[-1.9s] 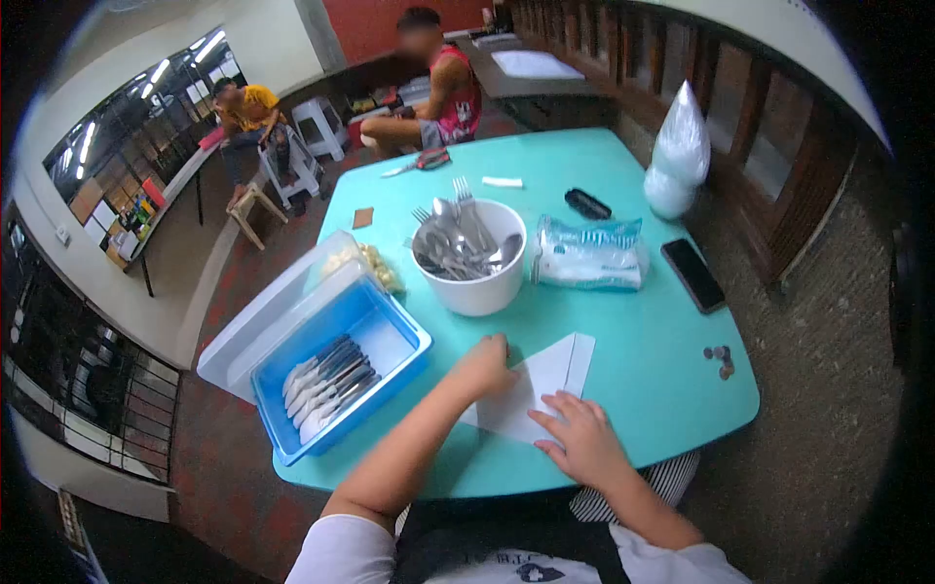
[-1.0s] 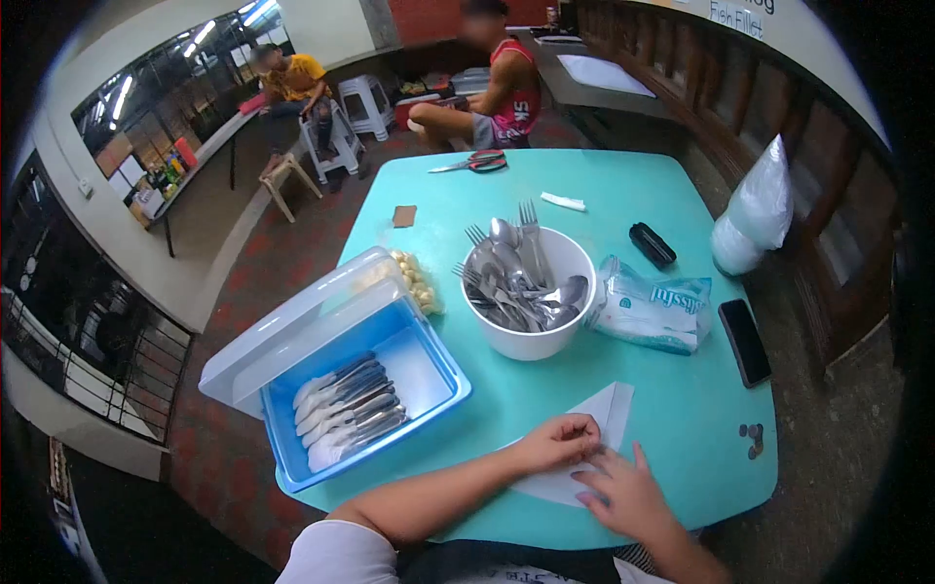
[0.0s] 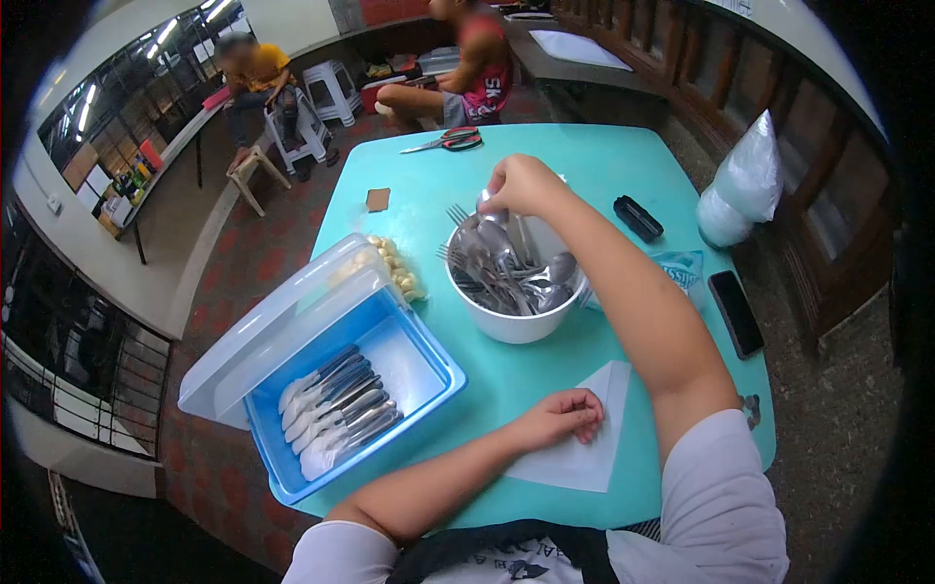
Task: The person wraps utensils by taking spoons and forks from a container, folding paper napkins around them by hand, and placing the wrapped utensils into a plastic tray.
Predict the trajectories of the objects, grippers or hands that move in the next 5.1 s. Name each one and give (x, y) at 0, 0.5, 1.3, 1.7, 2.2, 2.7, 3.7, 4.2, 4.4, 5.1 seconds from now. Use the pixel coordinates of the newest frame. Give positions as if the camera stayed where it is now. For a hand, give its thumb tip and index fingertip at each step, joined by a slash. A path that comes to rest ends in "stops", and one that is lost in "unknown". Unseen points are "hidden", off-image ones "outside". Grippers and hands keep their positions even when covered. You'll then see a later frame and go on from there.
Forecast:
white paper napkin: (584, 442) (584, 442) (584, 442) (584, 442) (584, 442) (584, 442) (584, 442) (584, 442) (584, 442) (567, 434)
metal spoon: (498, 228) (660, 257) (588, 420) (584, 434) (597, 432) (597, 444) (601, 444) (591, 451) (605, 448) (609, 462)
metal fork: (524, 238) (524, 238) (522, 223) (596, 204) (588, 529) (599, 442) (601, 441) (591, 449) (605, 446) (609, 459)
left hand: (596, 412)/(598, 419) (595, 411)/(600, 409) (590, 411)/(586, 425) (579, 383)/(590, 404) (578, 390)/(584, 401) (564, 394)/(577, 411) (570, 413)/(597, 417) (569, 412)/(593, 419) (570, 401)/(588, 391) (550, 433)/(536, 405)
right hand: (485, 213)/(497, 195) (659, 248)/(671, 224) (513, 196)/(529, 187) (647, 125)/(631, 131) (596, 515)/(577, 522) (622, 477)/(618, 463) (618, 454)/(619, 457) (596, 455)/(592, 470) (610, 453)/(605, 469) (610, 466)/(607, 478)

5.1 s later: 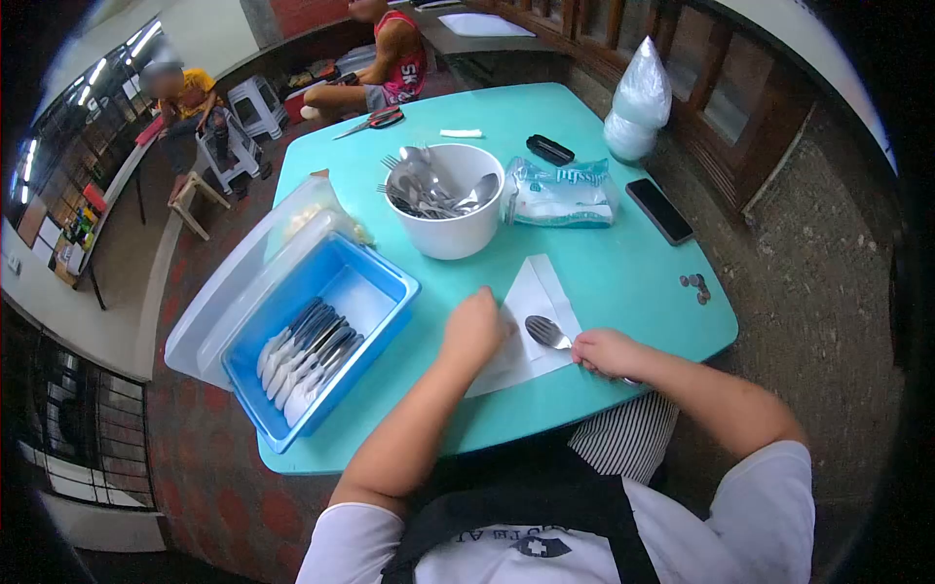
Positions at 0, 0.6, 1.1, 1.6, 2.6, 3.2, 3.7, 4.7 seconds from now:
white paper napkin: (526, 336) (533, 334) (525, 337) (521, 338) (538, 340) (543, 335) (546, 324) (500, 283)
metal spoon: (571, 347) (569, 341) (570, 342) (567, 336) (568, 341) (568, 341) (571, 341) (530, 307)
metal fork: (571, 346) (569, 339) (570, 341) (567, 335) (567, 340) (567, 340) (570, 340) (530, 306)
left hand: (508, 329)/(488, 307) (513, 319)/(510, 269) (513, 312)/(516, 296) (514, 317)/(525, 291) (528, 326)/(526, 279) (537, 324)/(547, 299) (524, 322)/(522, 321) (493, 283)/(486, 284)
right hand: (572, 348)/(575, 363) (572, 347)/(578, 358) (572, 345)/(576, 356) (568, 338)/(574, 352) (574, 343)/(581, 353) (573, 342)/(580, 353) (577, 343)/(583, 355) (536, 311)/(538, 319)

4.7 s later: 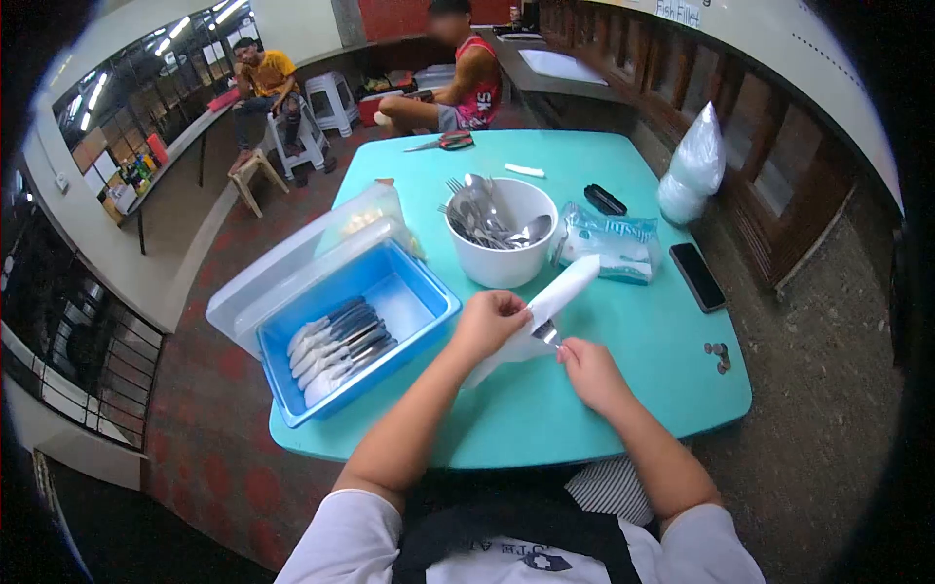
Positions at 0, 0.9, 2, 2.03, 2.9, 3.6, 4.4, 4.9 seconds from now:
white paper napkin: (535, 318) (538, 301) (555, 317) (556, 316) (541, 349) (538, 342) (522, 355) (521, 352)
metal spoon: (558, 346) (557, 334) (569, 370) (569, 370) (573, 389) (573, 386) (575, 379) hidden
metal fork: (558, 345) (557, 333) (569, 369) (569, 368) (573, 388) (573, 385) (575, 377) hidden
left hand: (529, 317)/(522, 317) (531, 308)/(526, 299) (534, 324)/(532, 316) (534, 324)/(532, 316) (546, 335)/(544, 331) (534, 338)/(534, 329) (535, 337)/(539, 327) (533, 326)/(539, 322)

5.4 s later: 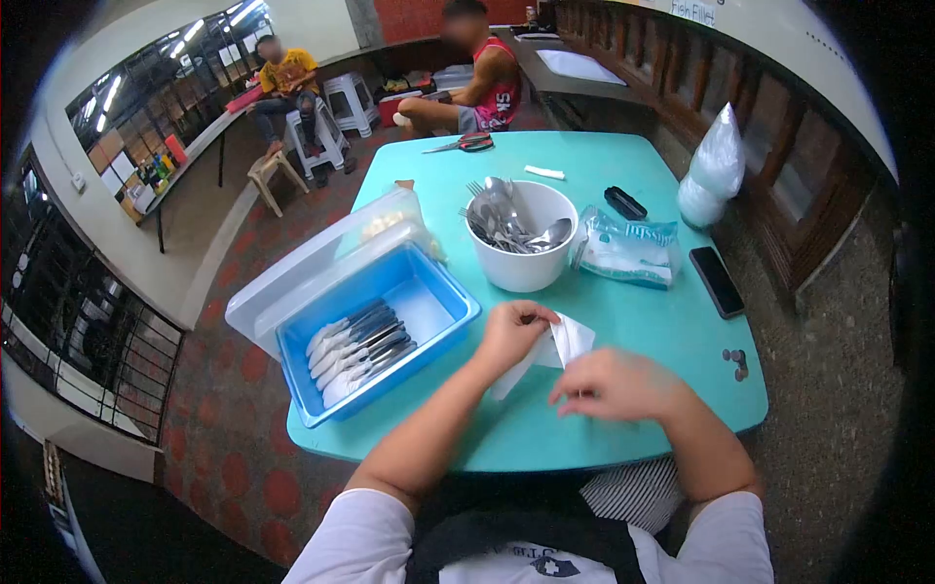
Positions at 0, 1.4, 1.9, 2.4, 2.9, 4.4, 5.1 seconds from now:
white paper napkin: (555, 346) (548, 362) (562, 383) (569, 408) (568, 394) (554, 303) (561, 302)
metal spoon: hidden (592, 380) (612, 391) (624, 408) (620, 382) hidden hidden
metal fork: hidden (592, 380) (612, 391) (624, 408) (620, 382) hidden (577, 265)
left hand: (545, 325)/(554, 322) (547, 333)/(556, 331) (554, 336)/(555, 339) (567, 380)/(565, 377) (558, 368)/(558, 366) (531, 307)/(532, 313) (537, 312)/(538, 316)
right hand: (572, 404)/(563, 394) (564, 338)/(578, 340) (572, 364)/(586, 367) (575, 388)/(585, 387) (577, 367)/(583, 367) (553, 329)/(552, 328) (555, 349)/(553, 329)

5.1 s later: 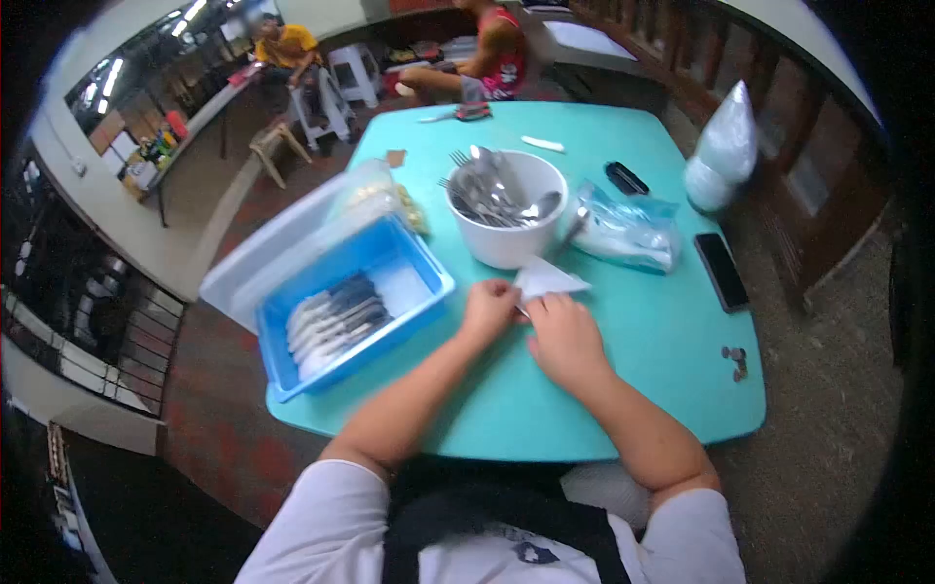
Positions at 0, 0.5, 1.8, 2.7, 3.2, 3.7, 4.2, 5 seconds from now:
white paper napkin: (545, 282) (553, 293) (573, 349) (535, 255) (558, 266) (566, 271) (569, 271) (528, 252)
metal spoon: hidden (582, 278) hidden (571, 243) (593, 252) (599, 262) (595, 261) (567, 245)
metal fork: (564, 242) (582, 278) hidden (571, 243) (593, 252) (599, 262) (595, 261) (567, 245)
left hand: (520, 291)/(522, 295) (537, 305)/(533, 316) (546, 342)/(541, 342) (513, 278)/(514, 284) (534, 294)/(531, 297) (540, 297)/(540, 293) (540, 296)/(542, 285) (517, 282)/(522, 271)
right hand: (535, 332)/(533, 311) (551, 316)/(551, 321) (559, 337)/(561, 329) (531, 319)/(528, 317) (546, 292)/(521, 291) (555, 288)/(545, 272) (561, 281)/(551, 270) (553, 303)/(530, 282)

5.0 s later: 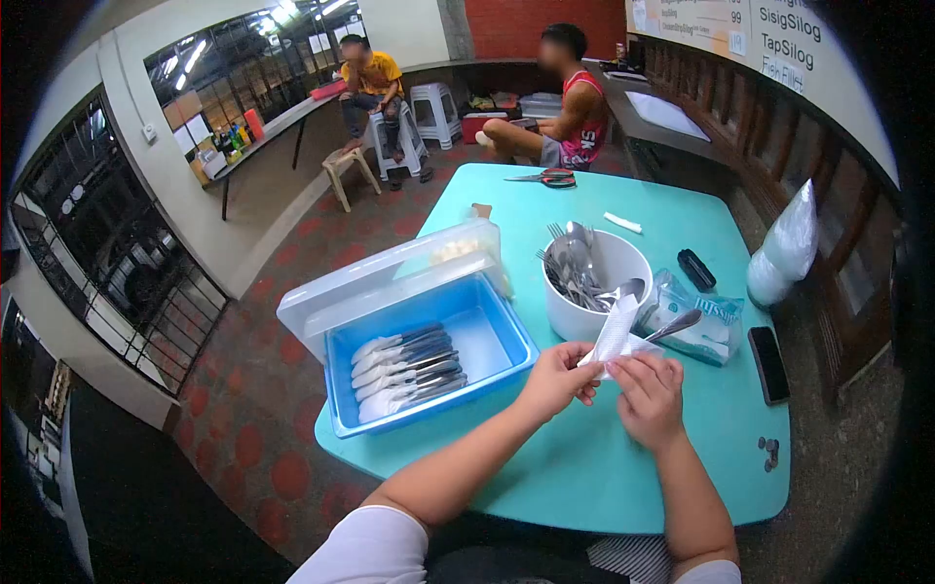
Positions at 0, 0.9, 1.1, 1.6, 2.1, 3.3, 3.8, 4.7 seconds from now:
white paper napkin: (617, 339) (612, 398) (608, 406) (603, 404) (614, 407) (603, 427) (594, 412) (610, 411)
metal spoon: (652, 337) hidden hidden hidden (630, 441) hidden hidden hidden
metal fork: (652, 337) hidden hidden hidden (630, 441) hidden (663, 420) hidden
left hand: (603, 365)/(605, 354) (598, 410)/(598, 407) (595, 413)/(596, 410) (586, 400)/(591, 391) (599, 393)/(606, 386) (589, 432)/(586, 427) (578, 420)/(581, 415) (596, 413)/(604, 410)
right hand: (630, 388)/(617, 369) (612, 410)/(624, 403) (610, 422)/(620, 410) (614, 403)/(605, 389) (618, 401)/(602, 420) (608, 424)/(606, 439) (598, 418)/(606, 419) (616, 412)/(609, 418)

